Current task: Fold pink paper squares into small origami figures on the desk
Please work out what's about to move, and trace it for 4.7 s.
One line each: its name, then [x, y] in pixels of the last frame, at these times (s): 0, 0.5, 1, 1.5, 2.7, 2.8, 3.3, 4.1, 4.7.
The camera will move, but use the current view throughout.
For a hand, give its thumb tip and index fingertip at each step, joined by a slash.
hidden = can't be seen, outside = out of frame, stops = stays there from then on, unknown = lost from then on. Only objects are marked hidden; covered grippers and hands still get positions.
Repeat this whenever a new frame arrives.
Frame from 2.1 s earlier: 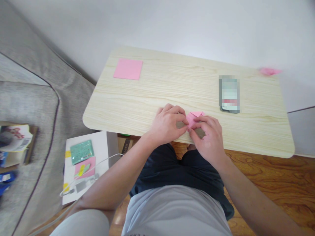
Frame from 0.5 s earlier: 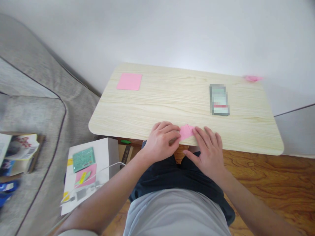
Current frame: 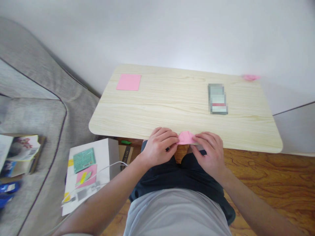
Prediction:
folded pink origami paper: [186, 138] [188, 132] [186, 129] [188, 128] [185, 127] [186, 128] [186, 123] [187, 128] [188, 131]
left hand: [176, 145]/[181, 143] [181, 128]/[183, 125] [181, 128]/[182, 120] [182, 128]/[186, 128] [183, 126]/[186, 120] [183, 126]/[187, 120] [184, 122]/[189, 119] [188, 131]/[188, 127] [184, 136]/[187, 134]
right hand: [195, 146]/[193, 139] [195, 133]/[193, 128] [193, 131]/[193, 130] [197, 130]/[195, 129] [195, 129]/[197, 127] [195, 131]/[197, 126] [194, 134]/[190, 133] [192, 139]/[189, 134] [196, 138]/[189, 133]

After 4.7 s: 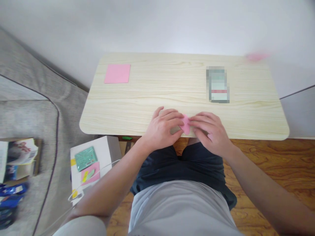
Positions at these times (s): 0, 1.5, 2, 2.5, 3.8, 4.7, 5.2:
left hand: [181, 130]/[185, 127] [186, 133]/[186, 134] [186, 132]/[186, 133] [187, 132]/[186, 133] [180, 135]/[184, 136] [179, 136]/[184, 137] [178, 136]/[182, 137]
right hand: [195, 131]/[187, 126] [190, 128]/[188, 128] [190, 128]/[189, 128] [191, 128]/[189, 128] [190, 133]/[188, 127] [189, 132]/[188, 127] [186, 133]/[188, 127]

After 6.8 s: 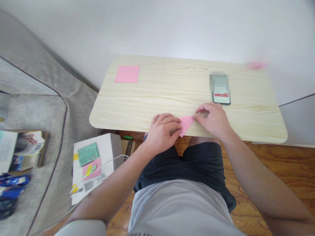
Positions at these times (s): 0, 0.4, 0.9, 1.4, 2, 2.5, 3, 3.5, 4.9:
left hand: [179, 130]/[182, 129] [180, 126]/[184, 119] [180, 127]/[184, 120] [180, 128]/[184, 120] [179, 129]/[183, 122] [180, 130]/[183, 122] [181, 130]/[183, 121] [180, 131]/[184, 123] [178, 129]/[178, 129]
right hand: [194, 116]/[197, 114] [194, 116]/[192, 116] [187, 135]/[184, 133] [186, 132]/[184, 132] [185, 131]/[185, 131] [188, 130]/[187, 128] [186, 130]/[187, 128] [190, 129]/[190, 124] [199, 131]/[198, 129]

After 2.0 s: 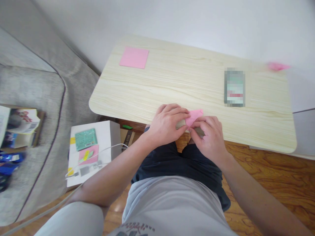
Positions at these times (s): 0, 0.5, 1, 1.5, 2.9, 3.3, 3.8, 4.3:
left hand: [187, 126]/[191, 119] [187, 127]/[191, 118] [188, 127]/[192, 118] [187, 127]/[192, 119] [185, 126]/[185, 125] [184, 123]/[183, 124] [184, 122]/[181, 123] [182, 126]/[183, 127]
right hand: [192, 129]/[192, 128] [195, 128]/[195, 126] [194, 128]/[195, 126] [198, 127]/[199, 122] [207, 130]/[206, 128] [206, 128]/[206, 127] [204, 124]/[208, 127] [205, 125]/[205, 126]

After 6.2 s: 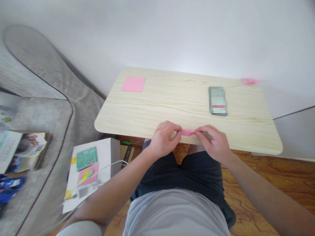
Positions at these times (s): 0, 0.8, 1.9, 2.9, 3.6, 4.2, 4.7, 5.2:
folded pink origami paper: [188, 132] [191, 126] [191, 124] stops
left hand: [180, 133]/[182, 132] [190, 124]/[188, 121] [187, 121]/[186, 120] [186, 121]/[185, 121] [188, 122]/[187, 122] [188, 121]/[188, 121] [189, 121]/[188, 121] [190, 123]/[190, 123]
right hand: [198, 134]/[196, 132] [195, 124]/[196, 123] [200, 123]/[198, 120] [198, 124]/[199, 117] [195, 125]/[194, 123] [194, 125]/[194, 124] [193, 126]/[192, 124] [192, 127]/[192, 126]

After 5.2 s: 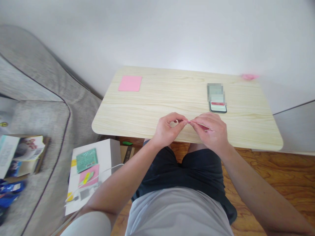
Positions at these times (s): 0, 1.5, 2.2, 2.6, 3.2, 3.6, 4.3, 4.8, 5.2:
folded pink origami paper: [189, 122] [187, 120] [187, 118] [186, 109] [182, 101] [183, 105] [182, 101] [179, 98] [179, 100]
left hand: [189, 122]/[188, 122] [182, 117]/[181, 118] [186, 115]/[185, 115] [187, 105]/[184, 108] [181, 94]/[178, 98] [184, 99]/[181, 102] [180, 92]/[178, 98] [178, 88]/[175, 94] [177, 87]/[174, 95]
right hand: [191, 126]/[190, 125] [196, 123]/[194, 122] [193, 117]/[189, 118] [192, 107]/[190, 114] [190, 100]/[188, 108] [185, 102]/[184, 107] [187, 102]/[188, 110] stops

